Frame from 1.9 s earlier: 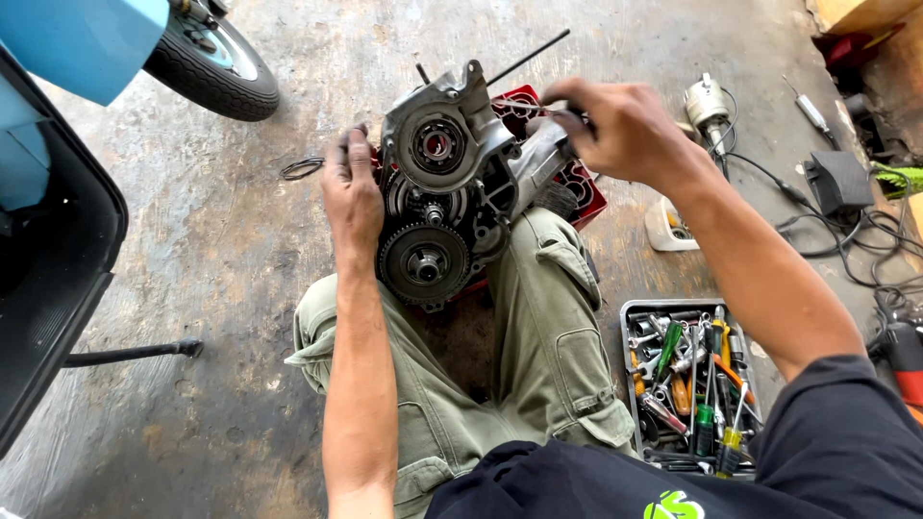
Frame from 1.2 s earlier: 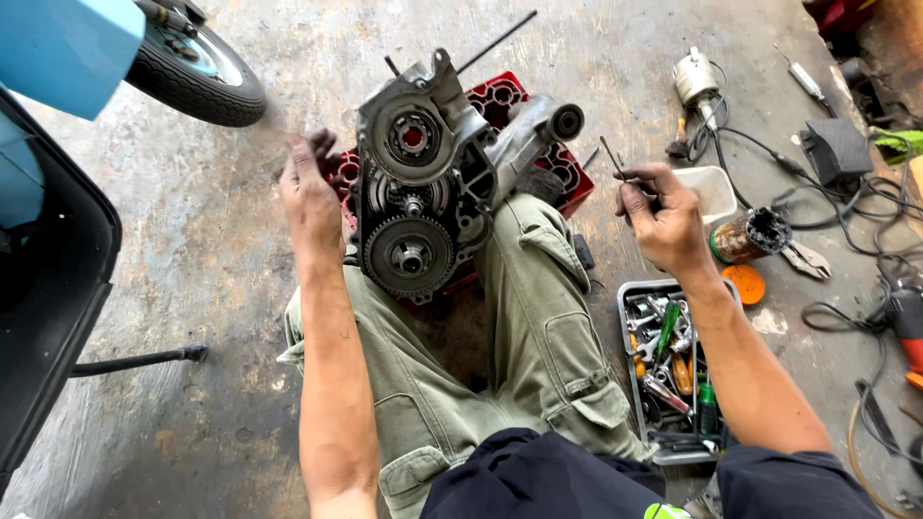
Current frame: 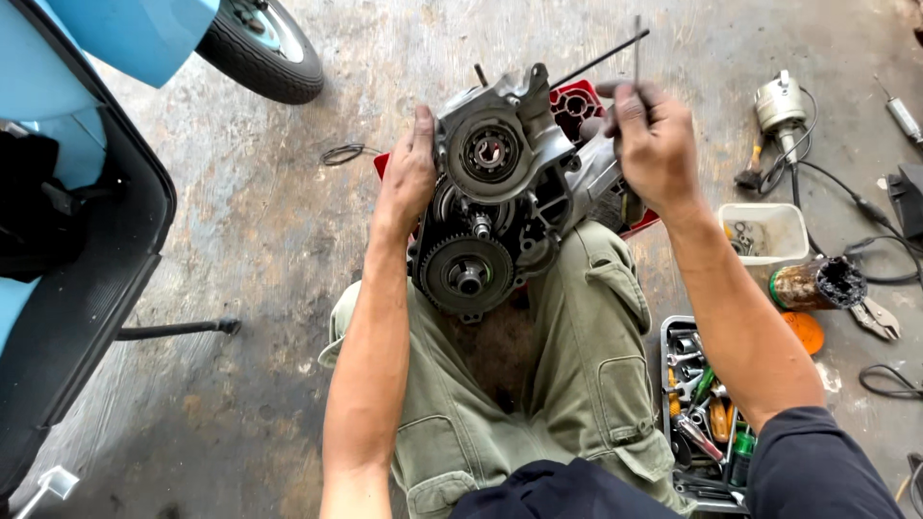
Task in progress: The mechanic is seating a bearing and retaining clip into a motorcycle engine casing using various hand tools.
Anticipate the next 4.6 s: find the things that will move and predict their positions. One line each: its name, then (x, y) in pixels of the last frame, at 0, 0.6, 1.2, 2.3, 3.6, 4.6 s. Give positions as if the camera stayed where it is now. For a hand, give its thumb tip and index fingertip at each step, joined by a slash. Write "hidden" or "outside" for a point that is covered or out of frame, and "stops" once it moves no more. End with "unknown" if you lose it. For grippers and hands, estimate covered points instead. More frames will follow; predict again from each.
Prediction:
metal engine casing with gears: (498, 195) (528, 197) (513, 199) (495, 208) (487, 198) (481, 206)
long screwdriver with black and yellow handle: (636, 95) (561, 130) (449, 96) (444, 96) (398, 89) (400, 107)
dark grey rag: (613, 211) (613, 211) (608, 210) (529, 152) (488, 148) (468, 139)
left hand: (425, 108)/(443, 116) (570, 139)/(577, 119) (450, 125)/(436, 66) (444, 120)/(440, 80) (398, 109)/(401, 79) (417, 123)/(409, 104)
right hand: (618, 95)/(598, 97) (688, 119)/(660, 73) (604, 220)/(603, 196) (547, 173)/(531, 131) (513, 169)/(496, 142) (487, 160)/(483, 142)

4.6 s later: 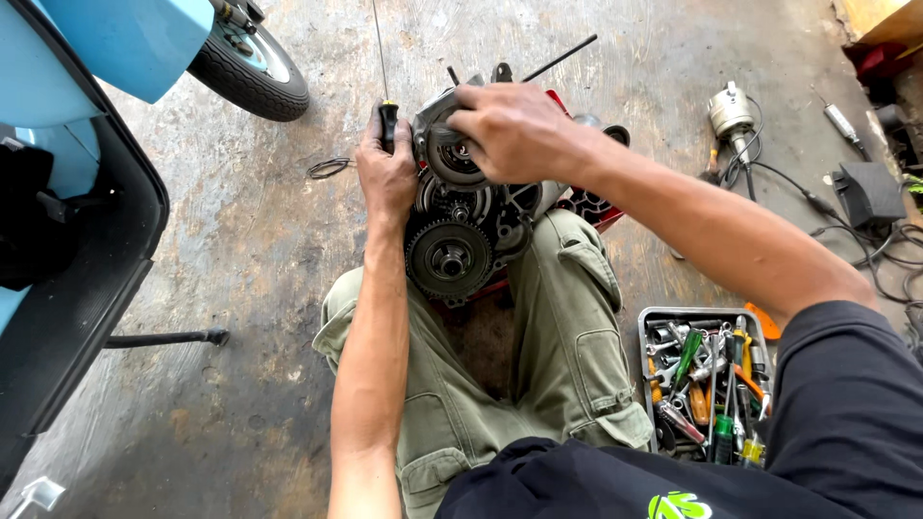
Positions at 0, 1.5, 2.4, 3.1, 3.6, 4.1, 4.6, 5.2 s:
metal engine casing with gears: (464, 195) (469, 186) (487, 158) (483, 150) (473, 170) (461, 158) (463, 165) (473, 167)
long screwdriver with black and yellow handle: (388, 105) (382, 124) (367, 97) (410, 95) (411, 94) (404, 94) (406, 97) (416, 95)
dark grey rag: (450, 127) (559, 136) (556, 120) (547, 130) (536, 155) (492, 152) (491, 156) (553, 127)
left hand: (404, 119)/(396, 104) (422, 110)/(398, 137) (426, 100)/(394, 106) (444, 96)/(431, 106) (444, 102)/(431, 113) (442, 99)/(428, 110) (439, 103)/(426, 110) (448, 104)/(431, 108)
right hand: (468, 146)/(463, 131) (526, 182)/(548, 148) (512, 151)/(538, 123) (518, 152)/(533, 130) (531, 193)/(536, 153) (478, 164)/(471, 141) (498, 189)/(465, 169) (541, 170)/(546, 160)

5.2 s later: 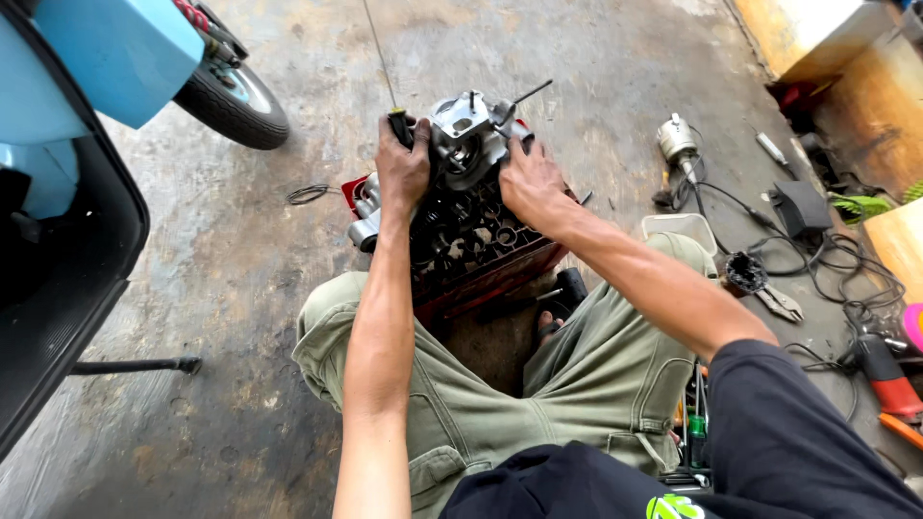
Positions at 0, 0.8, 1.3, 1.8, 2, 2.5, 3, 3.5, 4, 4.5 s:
metal engine casing with gears: (450, 176) (452, 175) (454, 174) (461, 170) (459, 170) (464, 172) (463, 173) (469, 164) stops
long screwdriver with black and yellow handle: (397, 112) (398, 117) (398, 113) (403, 116) (392, 114) (394, 114) (406, 129) (479, 150) (547, 175) (544, 189)
dark grey rag: (519, 141) (555, 137) (541, 144) (544, 134) (577, 121) (586, 134) (534, 206) (591, 193) stops
left hand: (426, 119)/(410, 125) (431, 122)/(415, 127) (430, 120)/(414, 126) (430, 121)/(419, 132) (419, 118)/(414, 131) (419, 119)/(415, 124) (428, 139)/(419, 131) (491, 157)/(480, 147) (541, 201)/(536, 170) (475, 96)/(414, 69)
right hand: (511, 180)/(515, 172) (534, 161)/(524, 140) (515, 157)/(511, 152) (543, 146)/(535, 141) (561, 142)/(564, 130) (565, 156)/(570, 137) (525, 232)/(530, 207) (540, 160)/(534, 161) (561, 176)/(543, 155) (529, 190)/(550, 173)

